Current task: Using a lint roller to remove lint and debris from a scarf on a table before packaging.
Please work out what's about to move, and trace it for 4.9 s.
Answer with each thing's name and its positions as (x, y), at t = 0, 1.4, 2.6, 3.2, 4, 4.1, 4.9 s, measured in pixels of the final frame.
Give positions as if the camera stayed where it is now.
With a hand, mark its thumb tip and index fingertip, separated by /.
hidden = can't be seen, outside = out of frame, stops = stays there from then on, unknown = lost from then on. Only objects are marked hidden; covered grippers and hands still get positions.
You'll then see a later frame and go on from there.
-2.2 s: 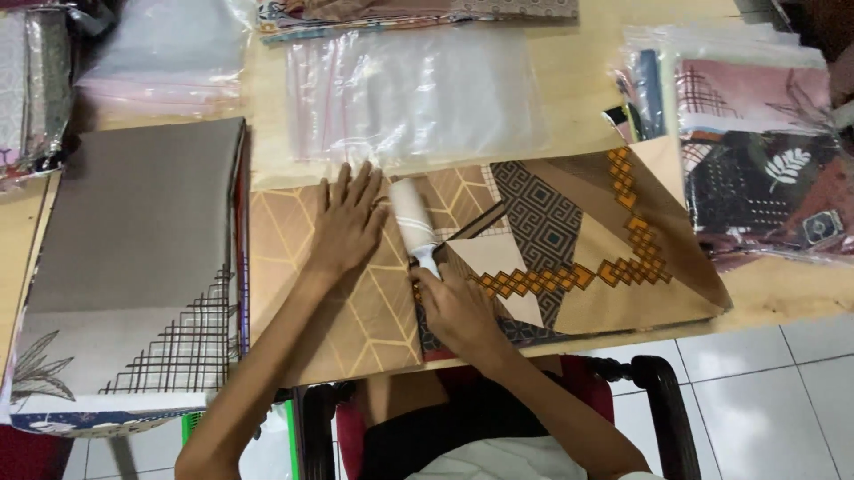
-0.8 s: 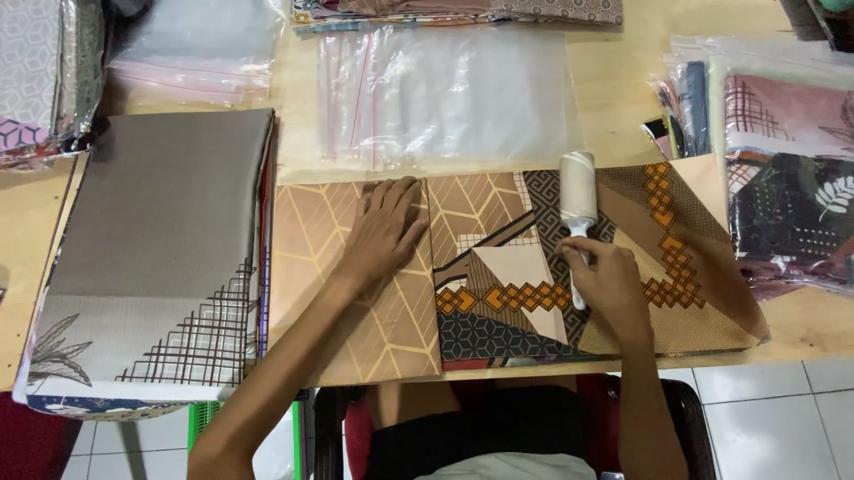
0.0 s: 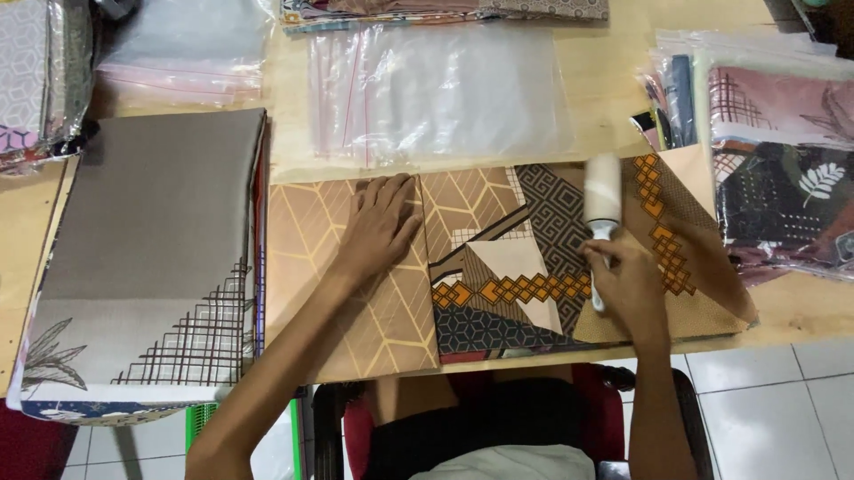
white lint roller: (602, 208) (496, 336) (413, 188) (413, 227) (305, 213) (308, 194) (321, 259)
left hand: (420, 220)/(412, 186) (420, 215)/(414, 179) (461, 382)/(472, 329) (461, 385)/(473, 329) (357, 352)/(357, 300) (357, 352)/(356, 300) (317, 204)/(318, 201)
right hand: (592, 255)/(581, 247) (502, 410)/(491, 398) (447, 197)/(441, 175) (453, 226)/(443, 212) (342, 216)/(333, 199) (348, 199)/(338, 185) (358, 265)/(352, 249)

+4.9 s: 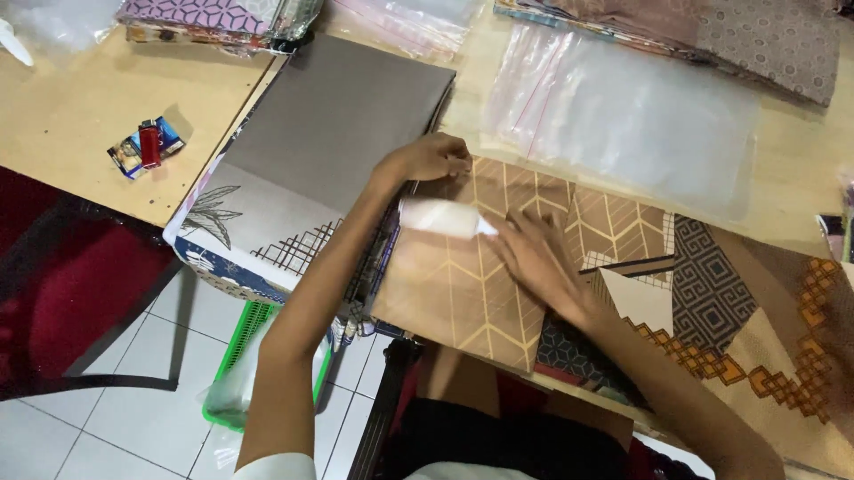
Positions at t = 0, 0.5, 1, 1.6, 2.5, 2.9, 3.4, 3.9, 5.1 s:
white lint roller: (455, 220) (440, 376) (462, 341) (569, 282) (621, 207) (553, 328) (560, 341) (710, 405) (622, 260)
left hand: (467, 170)/(465, 168) (467, 177)/(472, 165) (436, 252)/(439, 228) (470, 202)/(469, 176) (477, 177)/(473, 143) (545, 294)/(552, 242) (543, 305)/(556, 264) (542, 306)/(558, 262) (572, 225)/(581, 187)
right hand: (489, 239)/(484, 223) (477, 412)/(460, 384) (447, 383)/(450, 407) (569, 328)/(545, 318) (608, 241)/(615, 253) (553, 376)/(567, 375) (538, 388)/(530, 399) (669, 447)/(652, 454) (604, 311)/(587, 302)

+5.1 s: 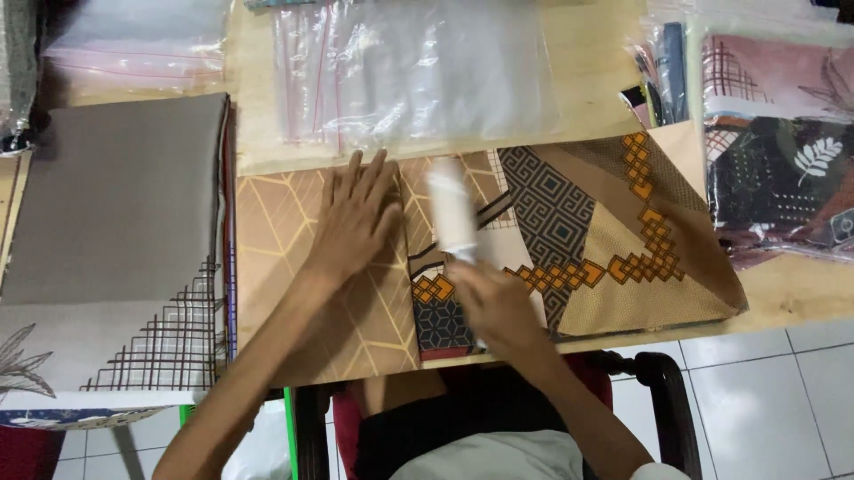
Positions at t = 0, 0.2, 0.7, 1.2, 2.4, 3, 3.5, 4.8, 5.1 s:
white lint roller: (455, 224) (418, 217) (547, 200) (506, 176) (548, 227) (622, 285) (444, 333) (409, 259) (383, 185)
left hand: (400, 209)/(396, 167) (391, 187)/(391, 152) (389, 188)/(389, 151) (388, 189)/(387, 151) (388, 189)/(387, 151) (387, 187)/(386, 148) (388, 190)/(387, 149) (442, 382)/(454, 322) (440, 379)/(452, 325)
right hand: (456, 282)/(444, 277) (422, 269)/(415, 265) (539, 255)/(530, 252) (508, 233)/(498, 226) (540, 287)/(524, 271) (610, 329)/(602, 317) (449, 393)/(442, 378) (447, 277)/(447, 251) (416, 199)/(399, 177)

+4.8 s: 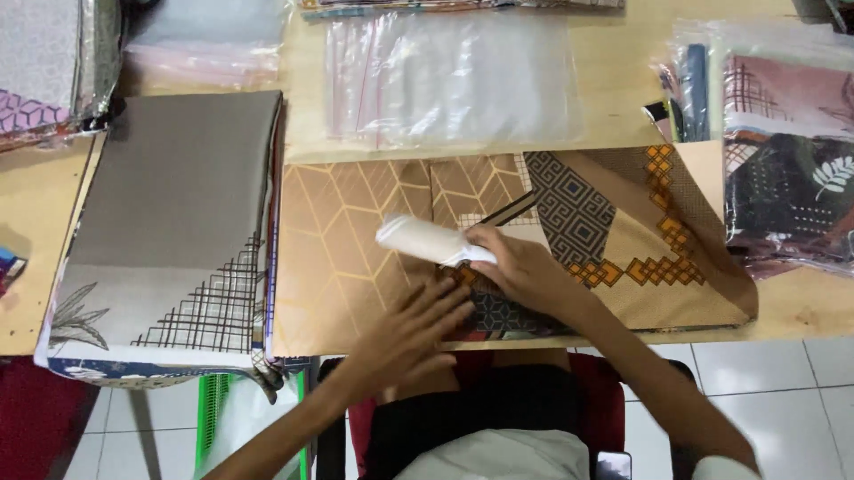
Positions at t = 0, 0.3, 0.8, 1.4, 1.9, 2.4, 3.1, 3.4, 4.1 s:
white lint roller: (438, 245) (417, 179) (354, 241) (327, 234) (303, 137) (262, 162) (238, 146) (179, 110) outside
brown geometric scarf with orange diamonds: (510, 251) (510, 251) (510, 251) (510, 251) (510, 251) (510, 251) (492, 247) (433, 245) (445, 262)
left hand: (461, 363)/(476, 306) (460, 358)/(476, 307) (456, 357)/(469, 303) (392, 324)/(391, 278) (369, 321)/(356, 267) (298, 309)/(278, 304) (269, 328)/(255, 286) (203, 315)/(201, 293) (314, 322)/(318, 275)
right hand: (472, 265)/(473, 241) (446, 194)/(432, 173) (384, 234)/(377, 229) (365, 232)/(347, 218) (336, 165)/(329, 140) (300, 175)/(305, 173) (284, 169)/(293, 165) (236, 139)/(241, 138) (303, 57)/(312, 34)

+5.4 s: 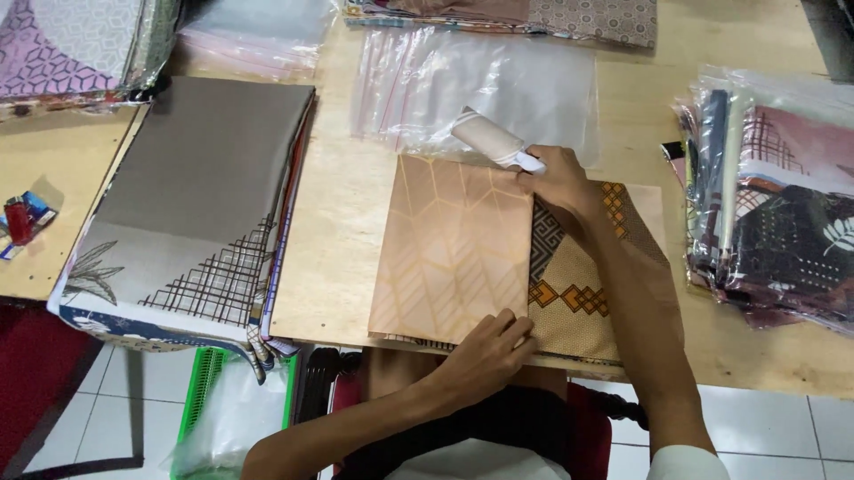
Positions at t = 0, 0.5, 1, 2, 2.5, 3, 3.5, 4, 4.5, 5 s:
white lint roller: (499, 144) (482, 144) (470, 220) (425, 247) (423, 157) (432, 197) (408, 338) (409, 307) (420, 296) (518, 227)
left hand: (516, 344)/(531, 341) (470, 333)/(489, 306) (381, 347)/(401, 311) (468, 369)/(483, 305) (466, 378)/(479, 302) (358, 117)/(379, 126) (437, 213)/(456, 188) (434, 216)/(445, 187) (441, 215)/(447, 186) (458, 202)/(458, 180)
right hand: (520, 179)/(516, 161) (499, 180)/(510, 171) (492, 240)/(502, 231) (466, 262)/(448, 241) (450, 173)/(450, 162) (470, 215)/(463, 197) (452, 344)/(445, 330) (450, 321)/(442, 305) (450, 315)/(446, 301) (573, 262)/(564, 244)

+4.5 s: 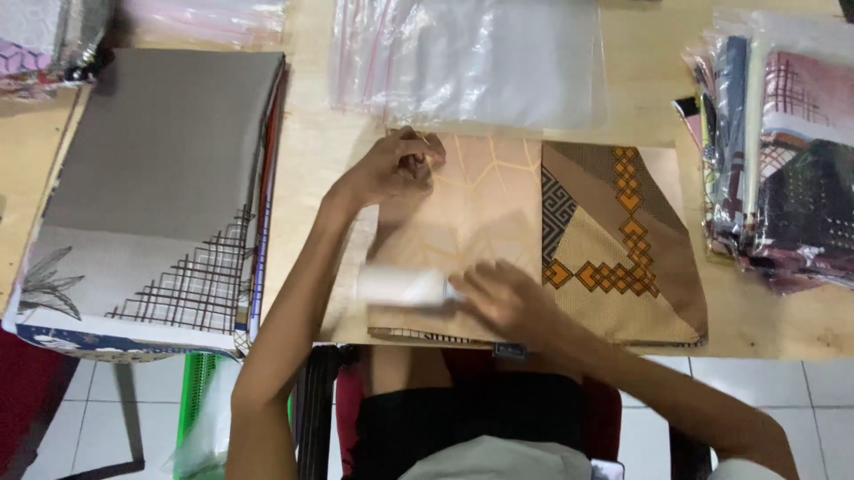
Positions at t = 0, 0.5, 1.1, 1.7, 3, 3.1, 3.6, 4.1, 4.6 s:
white lint roller: (419, 287) (520, 204) (477, 191) (463, 226) (533, 162) (479, 178) (543, 170) (532, 210) (528, 148)
left hand: (435, 196)/(441, 162) (455, 180)/(454, 155) (530, 385)/(570, 323) (528, 385)/(571, 321) (464, 183)/(448, 138) (461, 185)/(447, 141) (463, 181)/(447, 138) (553, 357)/(593, 303) (556, 358)/(594, 304)
right hand: (453, 305)/(447, 290) (583, 239)/(573, 220) (510, 204)/(502, 177) (497, 231)/(489, 216) (518, 211)/(506, 210) (476, 231)/(462, 228) (551, 218)/(534, 211) (568, 222)/(557, 197) (560, 160)/(557, 135)

